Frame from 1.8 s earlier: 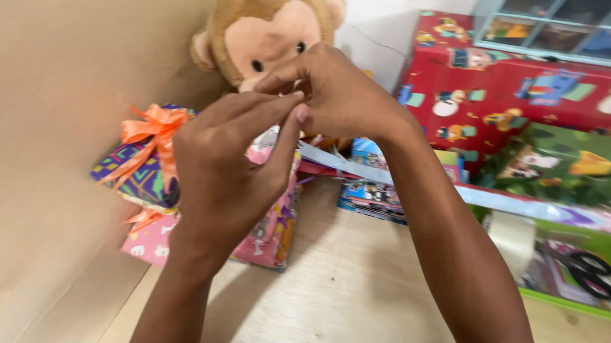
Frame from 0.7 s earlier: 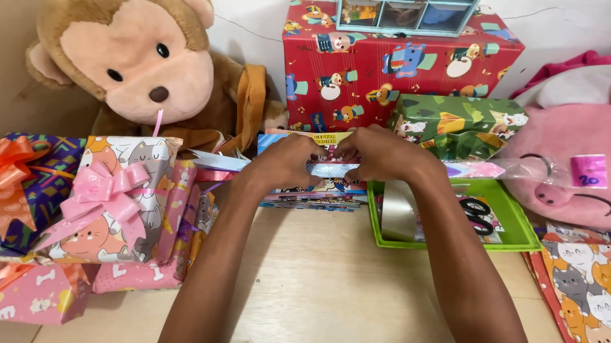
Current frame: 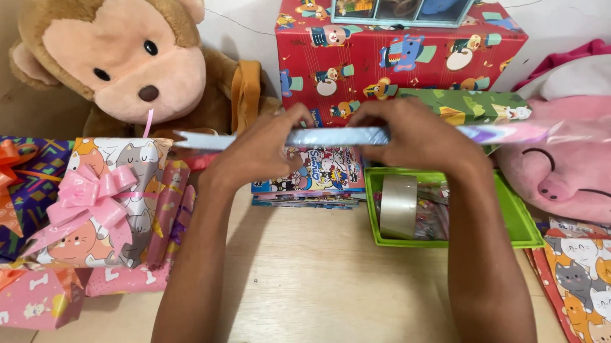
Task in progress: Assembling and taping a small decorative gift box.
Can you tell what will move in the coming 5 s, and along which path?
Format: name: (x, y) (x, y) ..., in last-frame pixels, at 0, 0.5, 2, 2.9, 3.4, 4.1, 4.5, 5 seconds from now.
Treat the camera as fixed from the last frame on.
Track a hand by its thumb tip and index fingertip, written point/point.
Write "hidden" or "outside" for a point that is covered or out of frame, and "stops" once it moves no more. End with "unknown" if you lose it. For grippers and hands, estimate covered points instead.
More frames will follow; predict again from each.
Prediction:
bundle of shiny pull-bow ribbons: (361, 136) (375, 64) (389, 83) (402, 88) stops
pink and blue Sanrio cardboard box: (315, 170) (315, 170) (315, 170) (302, 166) (302, 159) (321, 172) (353, 270) (372, 254)
left hand: (296, 163)/(313, 125) (290, 83)/(289, 62) (305, 126)/(317, 115) (308, 186)/(317, 183) (316, 174)/(326, 157) (298, 155)/(312, 136) (323, 187)/(325, 169) (245, 222)/(317, 211)
right hand: (361, 154)/(347, 127) (377, 78)/(371, 48) (390, 90)/(389, 76) (341, 189)/(328, 161) (344, 166)/(335, 159) (375, 140)/(381, 88) (413, 161)/(446, 94) (441, 215)/(454, 186)

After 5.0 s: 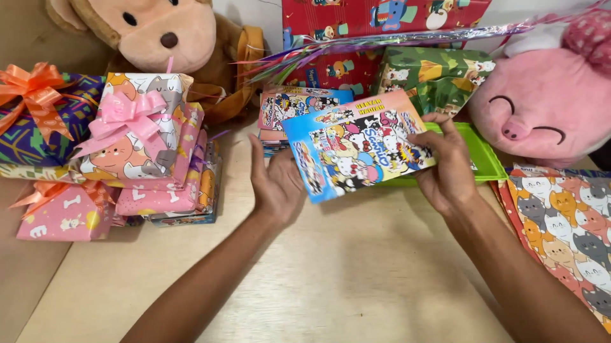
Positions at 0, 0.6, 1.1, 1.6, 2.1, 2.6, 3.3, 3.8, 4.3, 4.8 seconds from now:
pink and blue Sanrio cardboard box: (359, 145) (339, 143) (355, 184) (356, 185) (355, 180) (367, 191) (373, 192) (365, 197) (358, 177) (363, 190)
left hand: (254, 138)/(313, 135) (311, 141)/(312, 144) (356, 188)/(348, 184) (331, 178)/(336, 186) (332, 177)/(326, 159) (347, 181)/(344, 161) (362, 194)/(323, 146) (375, 258)/(407, 180) (385, 233)/(399, 197) (372, 250)/(389, 185)
right hand: (413, 138)/(423, 116) (365, 168)/(374, 162) (349, 198)/(349, 188) (351, 196)/(352, 195) (399, 184)/(363, 182) (400, 190)/(358, 181) (412, 188)/(362, 179) (413, 208)/(368, 185) (402, 231)/(368, 188) (395, 227)/(359, 199)

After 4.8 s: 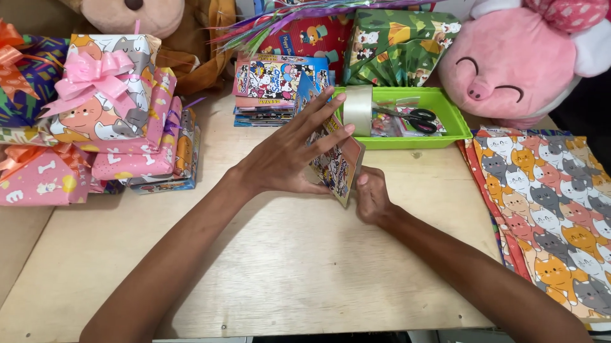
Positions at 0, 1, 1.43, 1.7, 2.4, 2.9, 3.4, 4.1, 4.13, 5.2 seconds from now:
pink and blue Sanrio cardboard box: (330, 141) (323, 132) (318, 140) (325, 130) (310, 128) (309, 124) (303, 119) (319, 134) (317, 130) (349, 60)
left hand: (342, 199)/(350, 131) (342, 166)/(363, 152) (330, 176)/(344, 173) (326, 181)/(307, 111) (306, 129)/(320, 111) (310, 134)/(322, 119) (299, 119)/(308, 125) (298, 130)/(332, 132) (294, 124)/(330, 127) (348, 63)/(345, 33)
right hand: (360, 175)/(330, 153) (342, 176)/(343, 178) (334, 181)/(330, 147) (330, 172)/(336, 134) (325, 164)/(308, 122) (319, 161)/(316, 123) (321, 179)/(316, 124) (329, 142)/(365, 93) (327, 139)/(362, 90) (343, 38)/outside

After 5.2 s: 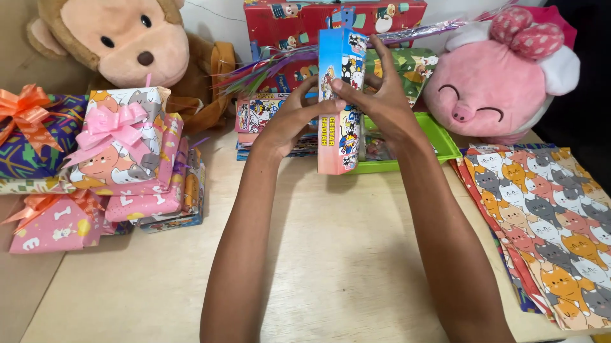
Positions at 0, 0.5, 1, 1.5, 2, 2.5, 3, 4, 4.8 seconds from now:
pink and blue Sanrio cardboard box: (341, 100) (318, 87) (305, 98) (318, 96) (322, 93) (326, 93) (353, 99) (352, 89) (346, 123)
left hand: (341, 104)/(335, 77) (326, 86)/(320, 82) (323, 95)/(310, 86) (329, 102)/(320, 89) (317, 93)/(317, 86) (319, 99)/(316, 92) (340, 127)/(340, 81) (343, 107)/(341, 94) (326, 136)/(309, 88)
right hand: (334, 84)/(371, 35) (326, 125)/(340, 71) (324, 116)/(332, 74) (332, 105)/(343, 112) (344, 129)/(337, 98) (354, 111)/(358, 71) (358, 117)/(368, 105) (387, 67)/(391, 46) (354, 132)/(356, 110)

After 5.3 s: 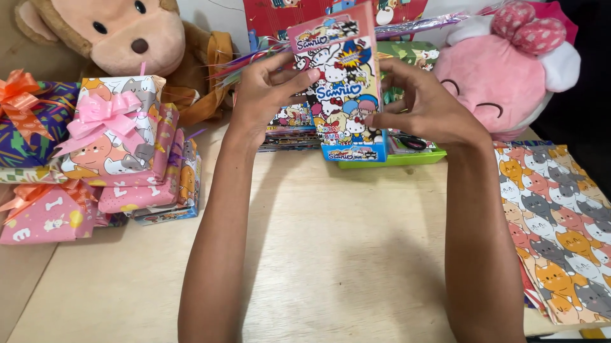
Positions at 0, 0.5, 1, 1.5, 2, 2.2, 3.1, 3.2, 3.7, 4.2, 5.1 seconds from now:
pink and blue Sanrio cardboard box: (341, 86) (353, 96) (343, 104) (346, 101) (350, 85) (351, 84) (351, 97) (349, 102) (352, 159) (340, 149) (354, 119)
left hand: (316, 76)/(313, 52) (332, 75)/(336, 60) (321, 69)/(311, 66) (320, 58)/(311, 20) (330, 74)/(311, 22) (334, 72)/(298, 8) (324, 65)/(330, 62) (327, 70)/(320, 43) (312, 101)/(323, 91) (342, 111)/(333, 108) (333, 80)/(320, 78)
right hand: (365, 122)/(355, 75) (368, 97)/(367, 57) (359, 99)/(359, 57) (361, 102)/(365, 51) (360, 96)/(369, 55) (361, 97)/(370, 52) (362, 99)/(364, 57) (361, 100)/(363, 68) (374, 123)/(363, 94) (353, 125)/(353, 107) (367, 84)/(381, 54)

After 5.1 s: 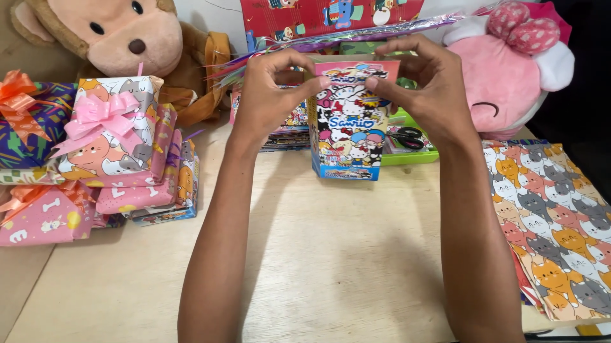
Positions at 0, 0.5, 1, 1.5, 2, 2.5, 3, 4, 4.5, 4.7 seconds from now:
pink and blue Sanrio cardboard box: (351, 119) (334, 123) (330, 99) (340, 70) (334, 79) (339, 103) (330, 116) (328, 126) stops
left hand: (330, 80)/(318, 78) (318, 74)/(304, 49) (319, 69)/(288, 20) (334, 86)/(294, 97) (299, 49)/(278, 15) (313, 62)/(301, 46) (315, 69)/(319, 71) (311, 72)/(315, 89) (312, 72)/(317, 78) (311, 70)/(311, 78)
right hand: (364, 84)/(378, 55) (368, 99)/(395, 63) (357, 121)/(388, 17) (351, 116)/(349, 81) (345, 114)/(344, 99) (358, 75)/(381, 37) (350, 75)/(341, 70) (351, 76)/(340, 90) (352, 75)/(346, 81) (350, 76)/(341, 83)

